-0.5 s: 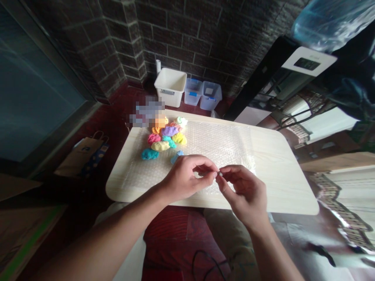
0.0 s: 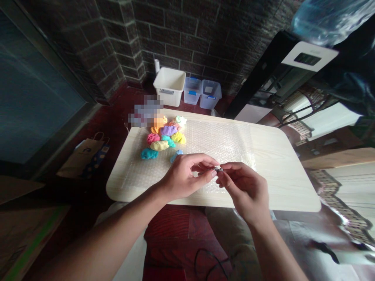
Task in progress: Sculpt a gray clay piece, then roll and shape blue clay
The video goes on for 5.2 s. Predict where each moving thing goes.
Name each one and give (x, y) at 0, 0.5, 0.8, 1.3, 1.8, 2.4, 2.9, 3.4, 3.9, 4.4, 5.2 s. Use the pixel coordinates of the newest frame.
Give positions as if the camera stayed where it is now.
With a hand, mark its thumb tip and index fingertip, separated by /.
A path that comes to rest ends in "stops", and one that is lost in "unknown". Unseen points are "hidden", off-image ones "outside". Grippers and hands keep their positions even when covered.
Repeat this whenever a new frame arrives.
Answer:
gray clay lump: (196, 186) (196, 186) (196, 186) (196, 186) (198, 186) (216, 174) (228, 175) (218, 178) (216, 179) (217, 175) (220, 178)
left hand: (217, 172)/(220, 168) (219, 172)/(220, 172) (218, 173)/(218, 173) (197, 170)/(205, 172) (195, 191)/(197, 185) (214, 179)/(219, 166) (224, 173)/(223, 176) (217, 181)/(219, 178) (214, 180)/(219, 180) (221, 176)/(220, 170) (221, 182)/(226, 175)
right hand: (219, 174)/(219, 170) (219, 175)/(219, 172) (217, 177)/(217, 172) (219, 169)/(220, 169) (222, 173)/(223, 176) (225, 182)/(219, 175) (230, 178)/(226, 174) (224, 183)/(221, 178) (222, 184)/(220, 184) (224, 182)/(222, 178) (226, 180)/(224, 184)

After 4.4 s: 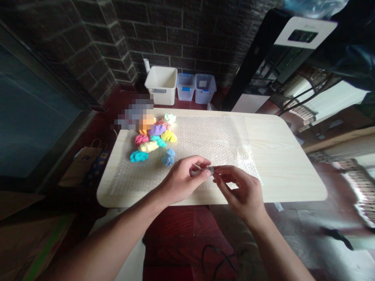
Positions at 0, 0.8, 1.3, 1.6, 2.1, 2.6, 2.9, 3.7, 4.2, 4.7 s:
gray clay lump: (203, 172) (206, 175) (206, 177) (201, 190) (196, 193) (195, 193) (193, 195) (194, 195) (190, 166) hidden
left hand: (212, 172)/(212, 166) (212, 179)/(218, 170) (214, 181)/(217, 174) (215, 180)/(213, 183) (207, 180)/(207, 186) (208, 179)/(209, 183) (206, 180)/(208, 185) (207, 183)/(208, 188) (192, 169)/(193, 172) (201, 165)/(203, 158)
right hand: (215, 179)/(214, 174) (216, 176)/(216, 181) (214, 180)/(217, 183) (214, 179)/(213, 182) (212, 182)/(211, 184) (211, 183)/(206, 176) (212, 183)/(206, 182) (209, 183)/(210, 186) (247, 157)/(245, 171) (234, 164)/(234, 169)

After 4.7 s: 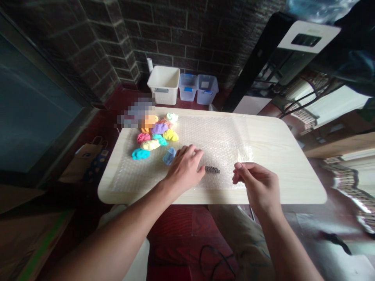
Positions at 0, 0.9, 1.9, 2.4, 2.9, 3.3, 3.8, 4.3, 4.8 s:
beaded gray clay piece: (212, 169) (207, 164) (174, 146) (174, 144) (193, 153) (205, 153) (208, 154) (199, 151) (198, 148)
left hand: (202, 165)/(204, 158) (206, 166)/(207, 167) (179, 143)/(176, 144) (179, 142)/(177, 143) (199, 149)/(194, 150) (208, 154)/(206, 152) (211, 156)/(208, 154) (203, 150)/(200, 150) (204, 149)/(199, 146)
right hand: (235, 165)/(235, 170) (233, 159)/(230, 167) (199, 156)/(198, 170) (189, 182)/(195, 178) (203, 173)/(207, 179) (217, 175)/(220, 168) (236, 162)/(229, 172) (226, 166)/(221, 169) (223, 182)/(226, 177)

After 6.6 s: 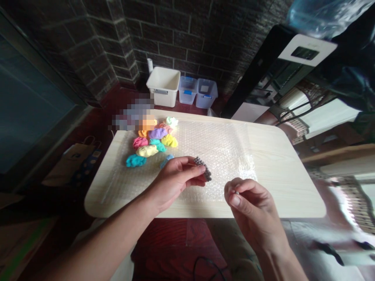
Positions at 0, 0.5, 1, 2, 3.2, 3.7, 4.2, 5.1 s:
beaded gray clay piece: (203, 169) (204, 170) (205, 171) (205, 171) (212, 176) stops
left hand: (209, 167)/(204, 170) (210, 168)/(206, 171) (211, 169)/(206, 172) (211, 169)/(207, 172) (221, 183)/(214, 177) (221, 183)/(213, 176) (223, 184)/(214, 176) (221, 181)/(217, 177)
right hand: (230, 197)/(237, 193) (236, 184)/(231, 193) (225, 190)/(230, 186) (234, 183)/(234, 195) (222, 186)/(224, 181) (222, 187)/(224, 182) (220, 191)/(222, 184) (218, 194)/(221, 183)

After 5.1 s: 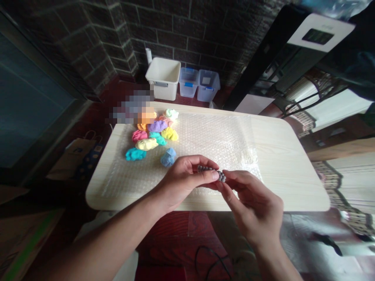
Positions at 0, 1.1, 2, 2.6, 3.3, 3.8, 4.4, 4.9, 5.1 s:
beaded gray clay piece: (212, 172) (221, 174) (211, 175) hidden hidden hidden hidden hidden hidden
gray clay lump: hidden hidden (194, 162) (205, 173) (197, 174) (198, 177) (199, 172) (202, 175) (201, 173)
left hand: (223, 174)/(219, 170) (203, 151)/(207, 157) (193, 166)/(200, 160) (208, 175)/(216, 165) (203, 174)/(210, 174) (203, 179)/(209, 179) (203, 174)/(213, 167) stops
right hand: (220, 187)/(223, 176) (227, 184)/(231, 173) (219, 178)/(221, 170) (215, 179)/(214, 171) (211, 181)/(206, 174) (209, 182)/(206, 180) (211, 177)/(210, 174) (215, 175)/(212, 176) (213, 175)/(211, 172)

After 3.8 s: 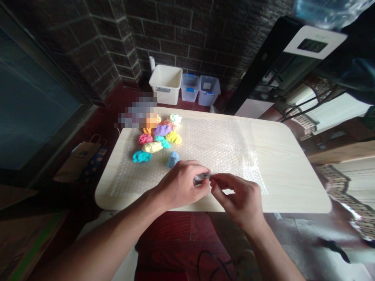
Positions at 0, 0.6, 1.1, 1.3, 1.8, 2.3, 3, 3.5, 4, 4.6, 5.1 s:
beaded gray clay piece: hidden hidden hidden hidden hidden hidden (214, 177) (214, 177) (214, 177) (209, 179) (199, 162)
gray clay lump: (201, 178) (202, 173) (205, 175) (205, 174) (205, 176) (202, 171) (199, 171) (192, 170) (186, 169) hidden hidden
left hand: (206, 180)/(212, 180) (206, 175)/(215, 168) (209, 177)/(219, 169) (208, 175)/(217, 168) (210, 179)/(215, 171) (216, 173)/(216, 173) (202, 172)/(206, 172) (203, 167)/(208, 160) (217, 181)/(219, 178) (214, 181)/(213, 185) (203, 168)/(201, 164)
right hand: (211, 183)/(209, 181) (213, 178)/(212, 175) (217, 176)/(215, 177) (216, 176)/(214, 174) (214, 178)/(216, 178) (213, 182)/(212, 179) (234, 172)/(237, 172) (254, 172)/(250, 172) (274, 174)/(262, 171) (254, 169)/(246, 174) (230, 164)/(226, 160)

